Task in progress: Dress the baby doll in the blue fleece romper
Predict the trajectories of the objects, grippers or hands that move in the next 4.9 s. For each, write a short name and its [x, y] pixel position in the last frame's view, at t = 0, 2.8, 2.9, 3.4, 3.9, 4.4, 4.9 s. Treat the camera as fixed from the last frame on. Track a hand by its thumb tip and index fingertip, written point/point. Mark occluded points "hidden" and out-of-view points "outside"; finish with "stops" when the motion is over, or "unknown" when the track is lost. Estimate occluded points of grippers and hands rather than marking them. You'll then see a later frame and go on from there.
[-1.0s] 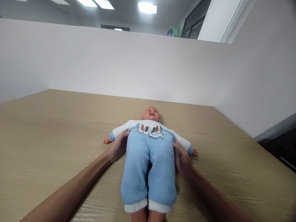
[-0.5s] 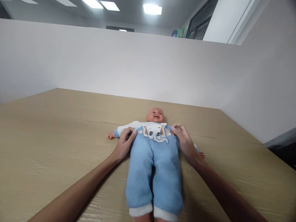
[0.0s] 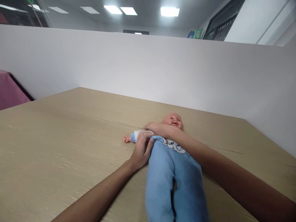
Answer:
baby doll in white shirt: [173, 152] [172, 145] [170, 145] [171, 146] [171, 147] [171, 147] [168, 147]
blue fleece romper: [174, 171] [168, 166] [167, 166] [168, 168] [168, 169] [167, 167] [165, 167]
right hand: [149, 135]/[147, 134] [173, 133]/[168, 130] [172, 133]/[168, 130] [171, 133]/[171, 136] [170, 135]/[172, 139] [180, 139]/[183, 136] [213, 171]/[216, 158]

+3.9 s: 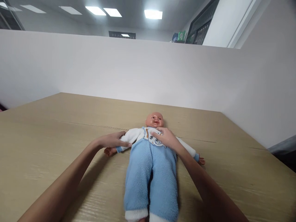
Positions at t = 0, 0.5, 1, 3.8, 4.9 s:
left hand: [131, 145]/[131, 138] [127, 141]/[124, 140] [134, 133]/[134, 125] [163, 131]/[161, 129] [161, 131]/[158, 127]
right hand: [151, 132]/[154, 136] [161, 135]/[164, 133] [192, 162]/[193, 149] unknown

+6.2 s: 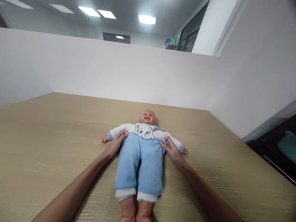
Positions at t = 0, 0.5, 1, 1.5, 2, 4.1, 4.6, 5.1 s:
baby doll in white shirt: [143, 141] [143, 141] [142, 140] [142, 140] [140, 133] hidden [130, 128] [137, 132]
blue fleece romper: [141, 158] [140, 157] [139, 159] [138, 159] [133, 159] hidden [121, 147] [129, 151]
left hand: [128, 134]/[129, 137] [128, 133]/[129, 136] [164, 140]/[165, 131] [164, 133]/[165, 126] [141, 114]/[142, 113] unknown
right hand: [161, 142]/[163, 143] [163, 144]/[163, 141] [176, 148]/[179, 141] [167, 149]/[167, 139] [149, 131]/[148, 133] [139, 138]/[138, 136] [162, 146]/[162, 146] [161, 148]/[161, 147]

